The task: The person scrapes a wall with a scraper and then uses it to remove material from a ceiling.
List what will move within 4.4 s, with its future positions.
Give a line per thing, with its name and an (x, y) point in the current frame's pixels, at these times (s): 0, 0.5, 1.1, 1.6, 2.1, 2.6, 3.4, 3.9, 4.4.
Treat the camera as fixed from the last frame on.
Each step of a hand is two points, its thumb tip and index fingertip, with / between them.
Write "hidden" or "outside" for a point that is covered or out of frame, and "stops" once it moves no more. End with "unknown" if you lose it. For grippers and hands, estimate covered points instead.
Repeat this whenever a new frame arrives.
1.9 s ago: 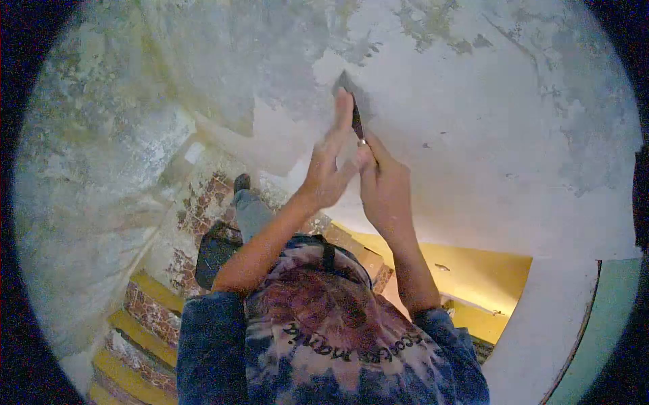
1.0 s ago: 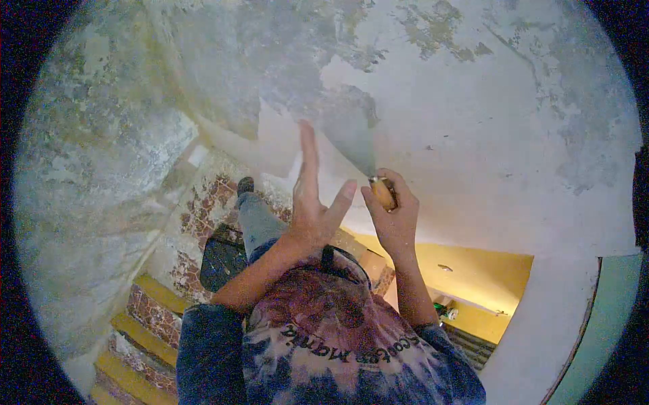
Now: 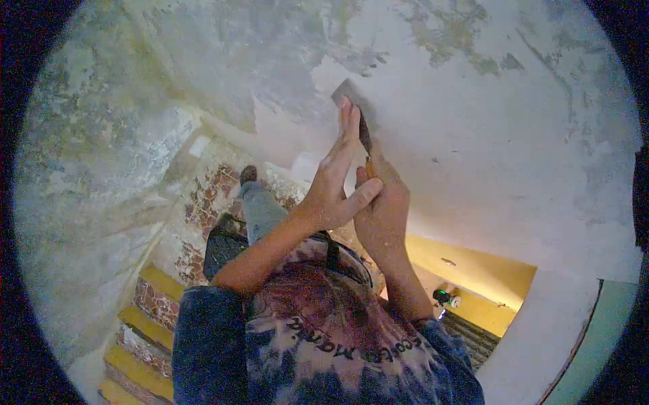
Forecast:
metal scraper with wooden handle: (364, 134) (362, 139) (375, 141) (386, 145) (371, 136) (384, 139) (390, 126) (406, 135) (380, 121)
left hand: (381, 188)/(352, 114) (369, 175)/(341, 100) (367, 199)/(363, 111) (387, 195)/(369, 111) (387, 192)/(363, 107) unknown
right hand: (363, 177)/(370, 145) (358, 184)/(371, 141) (370, 181)/(384, 153) (378, 185)/(391, 155) (370, 175)/(383, 140) (377, 178)/(392, 139) (390, 169)/(400, 133) (400, 179)/(410, 136) (381, 164)/(389, 131)

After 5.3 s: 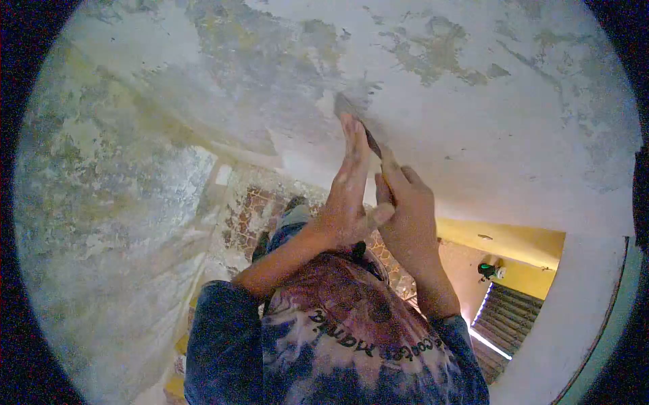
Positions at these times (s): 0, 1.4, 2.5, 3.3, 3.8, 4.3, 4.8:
metal scraper with wooden handle: (373, 145) (373, 160) (379, 154) (369, 144) (372, 134) (385, 132) (380, 129)
right hand: (379, 190)/(382, 150) (375, 184)/(379, 154) (380, 183)/(383, 149) (377, 178)/(382, 141) (386, 175)/(387, 142) (395, 177)/(398, 143) (391, 175)/(394, 133)

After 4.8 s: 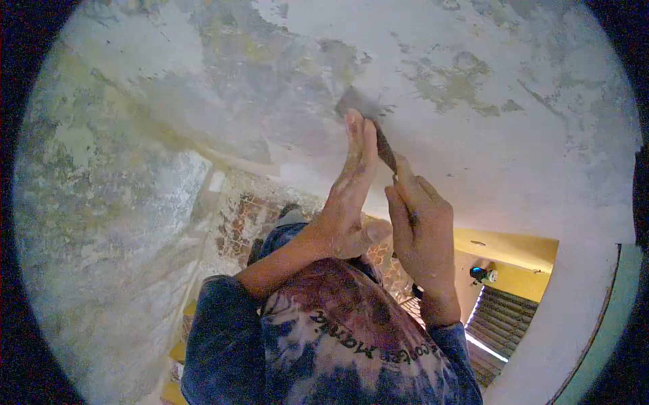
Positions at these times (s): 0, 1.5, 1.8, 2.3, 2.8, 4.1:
metal scraper with wooden handle: (385, 151) (387, 151) (382, 139) (385, 172) (381, 173) (379, 179)
right hand: (395, 195)/(399, 155) (391, 194)/(395, 155) (393, 188)/(397, 147) (392, 206)/(395, 172) (390, 212)/(392, 179) (383, 205)/(387, 175)

